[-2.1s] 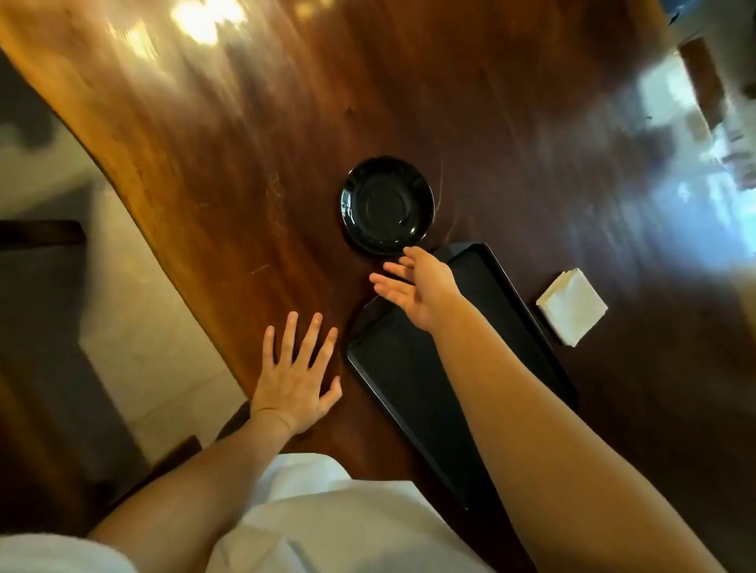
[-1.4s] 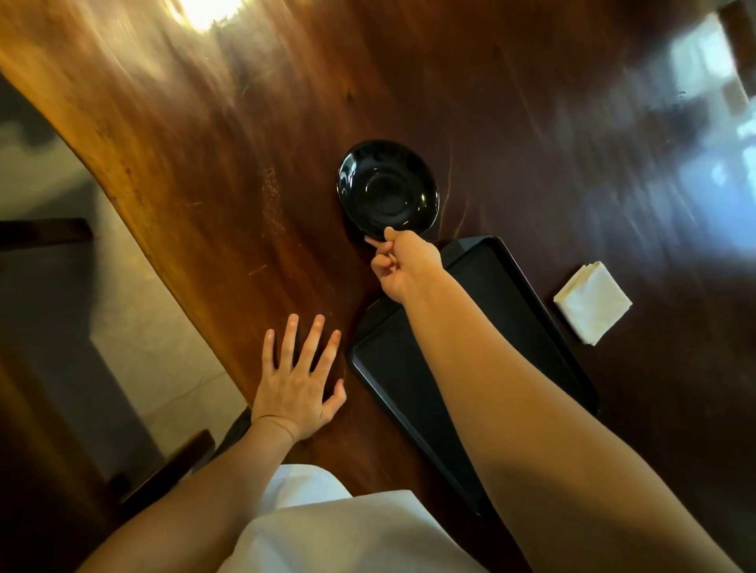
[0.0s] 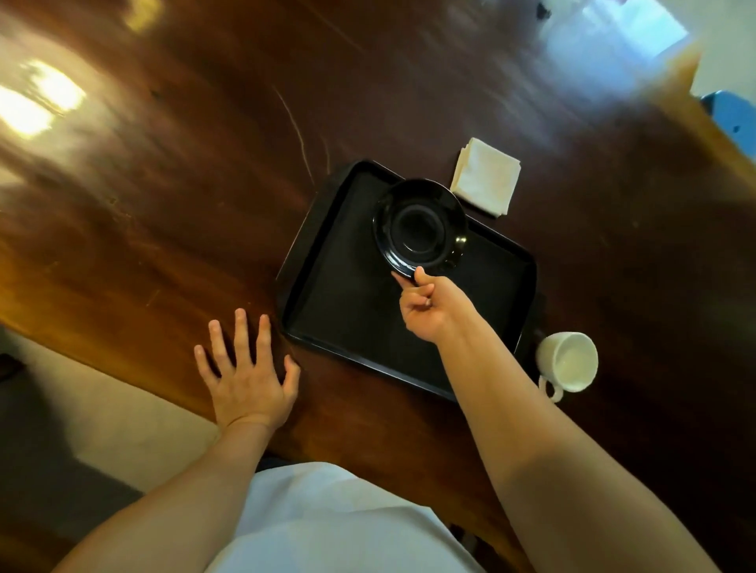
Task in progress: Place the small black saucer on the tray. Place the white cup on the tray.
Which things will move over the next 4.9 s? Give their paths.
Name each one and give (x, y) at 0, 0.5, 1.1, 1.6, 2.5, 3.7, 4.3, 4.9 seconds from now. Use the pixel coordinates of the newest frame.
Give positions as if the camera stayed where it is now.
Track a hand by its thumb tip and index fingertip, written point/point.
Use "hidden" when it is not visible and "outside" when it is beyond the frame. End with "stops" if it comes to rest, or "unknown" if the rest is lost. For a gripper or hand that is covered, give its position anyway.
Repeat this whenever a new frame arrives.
small black saucer: (419, 228) (390, 231) (386, 223) stops
white cup: (568, 362) (568, 362) (568, 362) (568, 362) (568, 362) (579, 350) (512, 298) (494, 283)
right hand: (411, 272)/(394, 272) (386, 271)/(375, 272) (381, 268)/(377, 273) (433, 327)/(422, 323) (554, 390)/(549, 389) (549, 370)/(546, 369) (490, 326)/(488, 327) (471, 312)/(465, 311)

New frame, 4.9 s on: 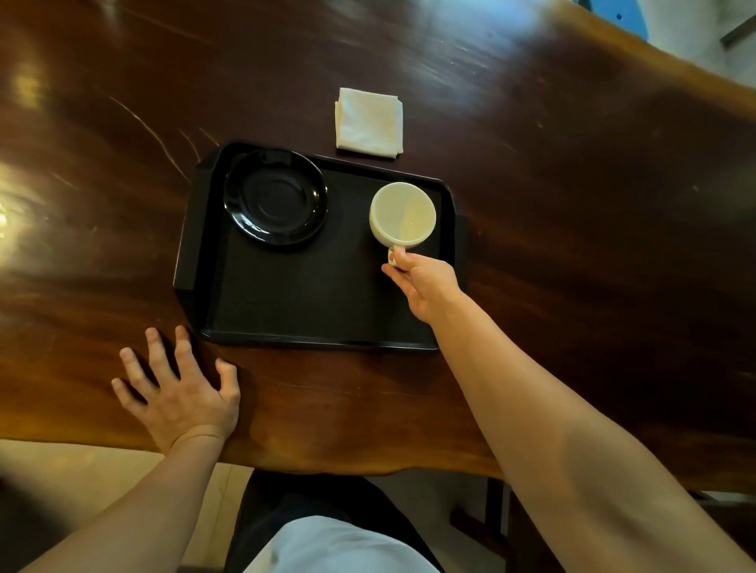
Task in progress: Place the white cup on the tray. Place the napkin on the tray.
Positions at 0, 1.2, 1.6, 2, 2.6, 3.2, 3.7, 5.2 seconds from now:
white cup: (403, 216) (396, 221) (396, 221) (396, 221) (396, 221) (396, 221) (396, 221) (433, 195)
folded white napkin: (369, 123) (368, 120) (371, 107) (361, 162) (325, 315) (328, 288) stops
right hand: (390, 253)/(389, 256) (363, 137)/(396, 138) (371, 132)/(390, 121) (374, 162)/(375, 152) (344, 296)/(339, 285) (323, 326)/(325, 279) (324, 324)/(335, 282) (426, 231)/(420, 237)

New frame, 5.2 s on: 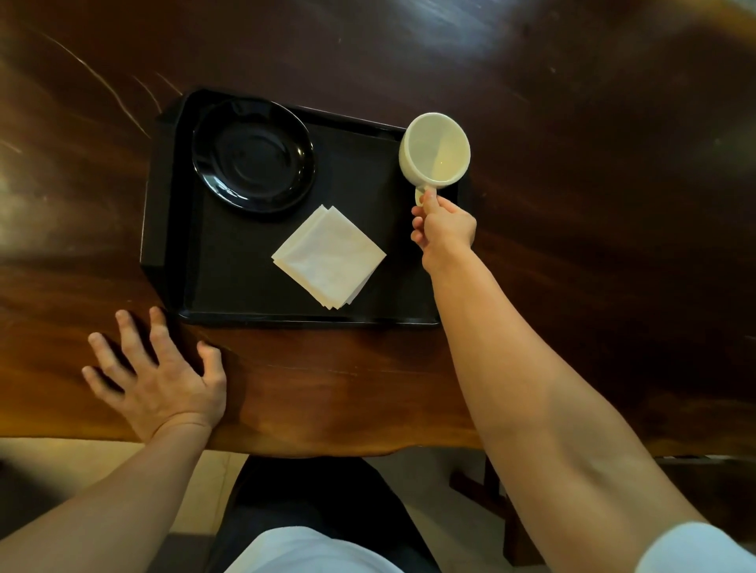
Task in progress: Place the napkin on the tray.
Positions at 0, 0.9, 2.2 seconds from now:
right hand: (426, 193)/(420, 200) (303, 210)/(305, 213) (315, 272)/(325, 233)

